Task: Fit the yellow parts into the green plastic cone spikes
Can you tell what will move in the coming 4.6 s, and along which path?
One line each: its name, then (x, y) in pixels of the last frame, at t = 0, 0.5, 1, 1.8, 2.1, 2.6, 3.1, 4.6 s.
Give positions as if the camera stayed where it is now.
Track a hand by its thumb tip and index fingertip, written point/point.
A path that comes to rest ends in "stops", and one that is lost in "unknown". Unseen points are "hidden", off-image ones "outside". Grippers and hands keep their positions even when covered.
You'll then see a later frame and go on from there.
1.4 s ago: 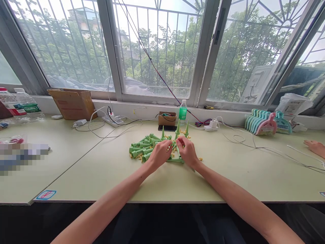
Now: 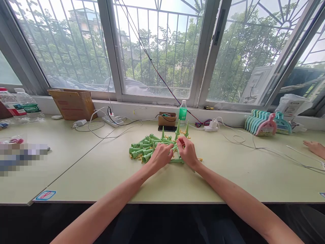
left hand: (172, 150)/(173, 152) (168, 142)/(170, 140) (167, 141)/(169, 139) (169, 142)/(170, 139) (172, 143)/(171, 137) (174, 147)/(175, 141) (174, 146)/(174, 140) (175, 147)/(177, 142)
right hand: (179, 141)/(177, 143) (178, 141)/(177, 143) (178, 144)/(177, 146) (176, 144)/(175, 146) (176, 142)/(175, 145) (177, 141)/(176, 144) (175, 143)/(175, 143) (177, 141)/(180, 150)

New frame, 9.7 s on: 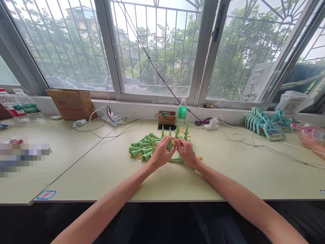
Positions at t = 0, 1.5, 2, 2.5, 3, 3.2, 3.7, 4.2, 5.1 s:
green plastic cone spike: (170, 140) (171, 141) (174, 145) (177, 143) (177, 143) (177, 142) (174, 142) hidden hidden
left hand: (175, 146)/(175, 142) (175, 146)/(176, 140) (177, 152)/(178, 139) (178, 149)/(178, 141) (165, 140)/(167, 137) (157, 141)/(154, 134) (158, 153)/(157, 155) (159, 144)/(154, 148) (165, 142)/(161, 147)
right hand: (176, 140)/(177, 148) (176, 140)/(179, 149) (179, 138)/(181, 145) (183, 136)/(185, 142) (183, 136)/(184, 140) (182, 137)/(183, 140) (175, 140)/(175, 141) (168, 124)/(169, 127) (167, 130)/(168, 133)

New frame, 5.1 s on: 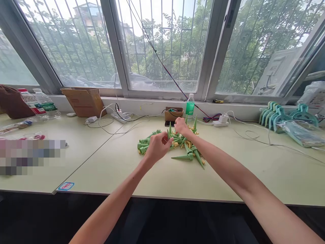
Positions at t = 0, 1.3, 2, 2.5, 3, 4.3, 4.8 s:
green plastic cone spike: (184, 157) (184, 157) (184, 157) (184, 157) (191, 155) (197, 168) (180, 143)
small yellow plastic valve: hidden (178, 121) (178, 128) hidden hidden hidden hidden
left hand: (173, 139)/(168, 144) (178, 115)/(176, 118) (178, 123)/(176, 123) (187, 149)/(183, 153) (191, 158)/(185, 158) (196, 171)/(190, 169) (182, 140)/(180, 141)
right hand: (174, 126)/(174, 129) (180, 134)/(182, 139) (186, 135)/(189, 141) (186, 134)/(189, 141) (188, 133)/(193, 140) (190, 130)/(190, 140) (192, 128)/(195, 139)

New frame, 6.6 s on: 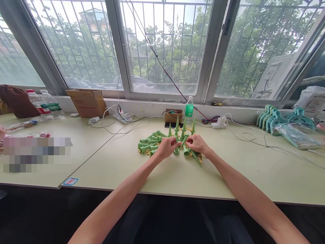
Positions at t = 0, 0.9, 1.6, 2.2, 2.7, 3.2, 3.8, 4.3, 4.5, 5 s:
right hand: (188, 143)/(188, 146) (188, 145)/(188, 147) (187, 144)/(189, 148) (187, 143)/(190, 149) (187, 141)/(189, 146) (188, 142)/(188, 145) (186, 140)/(186, 142) (183, 138)/(182, 139) stops

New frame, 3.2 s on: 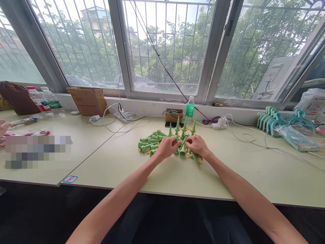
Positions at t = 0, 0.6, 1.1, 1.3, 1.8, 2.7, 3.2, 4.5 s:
green plastic cone spike: (177, 150) (177, 150) (177, 150) (177, 150) (177, 149) (177, 143) (174, 139) (173, 137)
right hand: (188, 142)/(188, 145) (186, 140)/(186, 142) (183, 138)/(182, 138) stops

